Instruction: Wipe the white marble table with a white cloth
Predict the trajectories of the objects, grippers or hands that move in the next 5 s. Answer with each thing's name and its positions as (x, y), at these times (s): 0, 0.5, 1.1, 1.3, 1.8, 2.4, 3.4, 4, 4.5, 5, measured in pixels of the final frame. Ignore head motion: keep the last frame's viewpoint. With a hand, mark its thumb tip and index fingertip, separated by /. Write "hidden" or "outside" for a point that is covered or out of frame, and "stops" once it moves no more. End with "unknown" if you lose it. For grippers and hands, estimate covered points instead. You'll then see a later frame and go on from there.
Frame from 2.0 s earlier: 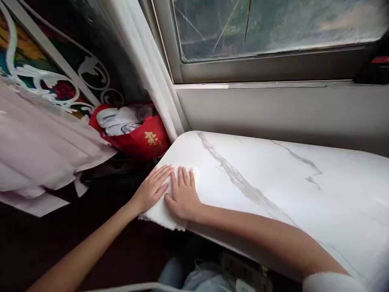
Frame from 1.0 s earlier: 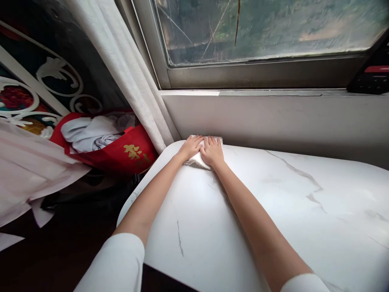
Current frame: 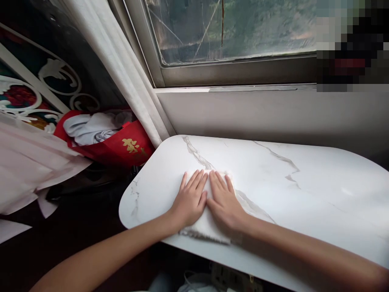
white wiping cloth: (207, 206) (224, 146) (228, 160) (238, 193) (268, 257) (257, 156) (284, 203) (326, 259) (295, 167) (297, 155)
left hand: (205, 190)/(209, 174) (222, 138)/(225, 133) (225, 151)/(228, 143) (235, 179)/(239, 165) (269, 240)/(272, 210) (255, 148)/(256, 140) (283, 190)/(279, 173) (327, 243)/(321, 214) (294, 156)/(291, 147) (299, 147)/(293, 138)
right hand: (206, 194)/(206, 174) (225, 138)/(225, 132) (230, 154)/(229, 144) (239, 184)/(237, 167) (266, 247)/(272, 217) (260, 151)/(256, 141) (285, 196)/(278, 174) (327, 248)/(328, 218) (297, 159)/(291, 147) (302, 147)/(294, 139)

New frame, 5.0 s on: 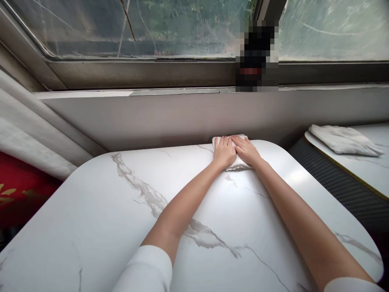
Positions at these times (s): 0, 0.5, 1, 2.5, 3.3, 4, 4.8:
white wiping cloth: (235, 152) (264, 192) (305, 246) (324, 207) (306, 211) (258, 150) (284, 274)
left hand: (233, 146)/(229, 138) (263, 184)/(254, 167) (307, 235)/(292, 203) (324, 200)/(309, 179) (306, 202)/(294, 180) (258, 144)/(254, 136) (288, 264)/(278, 224)
right hand: (236, 145)/(230, 138) (265, 183)/(253, 166) (307, 231)/(295, 202) (326, 200)/(310, 179) (308, 201)/(294, 178) (261, 145)/(254, 136) (285, 265)/(286, 233)

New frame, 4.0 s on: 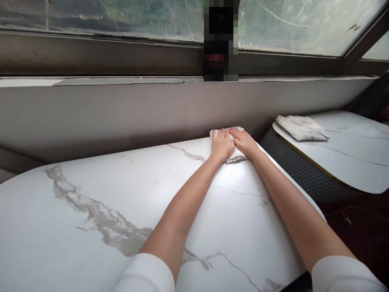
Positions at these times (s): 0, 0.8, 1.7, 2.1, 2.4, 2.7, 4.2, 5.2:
white wiping cloth: (232, 145) (252, 280) (202, 155) (204, 158) (203, 207) outside (146, 232) (98, 181)
left hand: (230, 138)/(226, 130) (256, 268)/(248, 224) (203, 151)/(202, 137) (204, 157)/(206, 143) (206, 206)/(208, 180) outside/(210, 253) (146, 219)/(157, 192) (95, 175)/(104, 158)
right hand: (233, 139)/(227, 131) (254, 267)/(252, 238) (206, 144)/(204, 135) (206, 152)/(204, 141) (205, 201)/(203, 175) outside/(200, 255) (148, 226)/(150, 192) (92, 183)/(103, 160)

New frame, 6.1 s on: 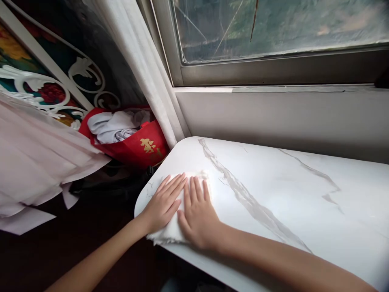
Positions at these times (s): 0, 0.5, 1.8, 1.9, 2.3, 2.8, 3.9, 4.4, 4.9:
white wiping cloth: (181, 208) (168, 179) (166, 210) (167, 223) (188, 180) (210, 147) (231, 211) (243, 152) (250, 194)
left hand: (178, 198)/(190, 180) (168, 173)/(175, 160) (166, 201)/(177, 181) (166, 213)/(177, 191) (188, 174)/(194, 161) (209, 143)/(213, 135) (229, 200)/(234, 181) (243, 148)/(246, 139) (250, 185)/(255, 170)
right hand: (177, 210)/(183, 184) (167, 180)/(173, 161) (164, 213)/(171, 186) (164, 229)/(170, 197) (189, 177)/(193, 161) (211, 143)/(215, 134) (233, 205)/(232, 181) (248, 149)/(248, 139) (253, 192)/(254, 171)

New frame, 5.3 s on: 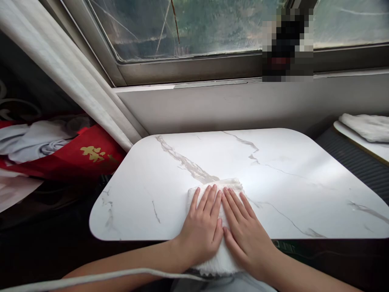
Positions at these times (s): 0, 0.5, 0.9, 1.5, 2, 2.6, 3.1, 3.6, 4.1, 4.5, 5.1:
white wiping cloth: (221, 225) (222, 147) (225, 140) (257, 211) (257, 164) (261, 148) (314, 210) (279, 147) (290, 141) (339, 187) (314, 193)
left hand: (222, 221)/(224, 195) (222, 142)/(223, 133) (225, 135)/(225, 128) (260, 207)/(257, 183) (258, 158)/(257, 146) (261, 141)/(259, 132) (320, 208)/(312, 183) (281, 141)/(278, 132) (292, 136)/(288, 127) (346, 182)/(336, 164) (317, 184)/(313, 168)
right hand: (224, 228)/(221, 197) (224, 142)/(224, 133) (229, 136)/(226, 128) (259, 210)/(258, 183) (260, 158)/(256, 146) (264, 144)/(259, 134) (320, 210)/(319, 185) (284, 141)/(278, 132) (296, 137)/(288, 129) (348, 186)/(337, 165) (320, 189)/(314, 166)

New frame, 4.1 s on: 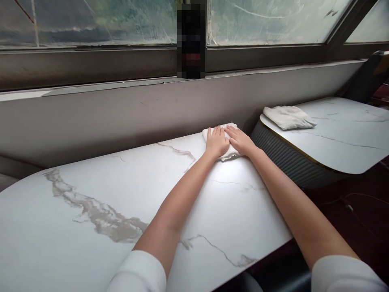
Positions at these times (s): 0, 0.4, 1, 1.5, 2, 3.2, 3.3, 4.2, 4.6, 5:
white wiping cloth: (227, 142) (266, 186) (245, 202) (205, 144) (206, 166) (172, 149) (173, 149) outside (145, 172) (143, 160)
left hand: (226, 137)/(223, 128) (268, 181)/(261, 163) (245, 194)/(242, 173) (203, 139)/(204, 130) (204, 160)/(204, 147) (167, 144)/(169, 135) (167, 142)/(169, 134) (140, 287)/(149, 241) (137, 161)/(145, 152) (135, 152)/(140, 144)
right hand: (230, 138)/(224, 129) (271, 183)/(261, 163) (250, 196)/(241, 172) (206, 139)/(204, 130) (209, 162)/(206, 149) (174, 144)/(171, 135) (174, 143)/(171, 135) (148, 288)/(127, 253) (142, 166)/(145, 151) (139, 155)/(141, 143)

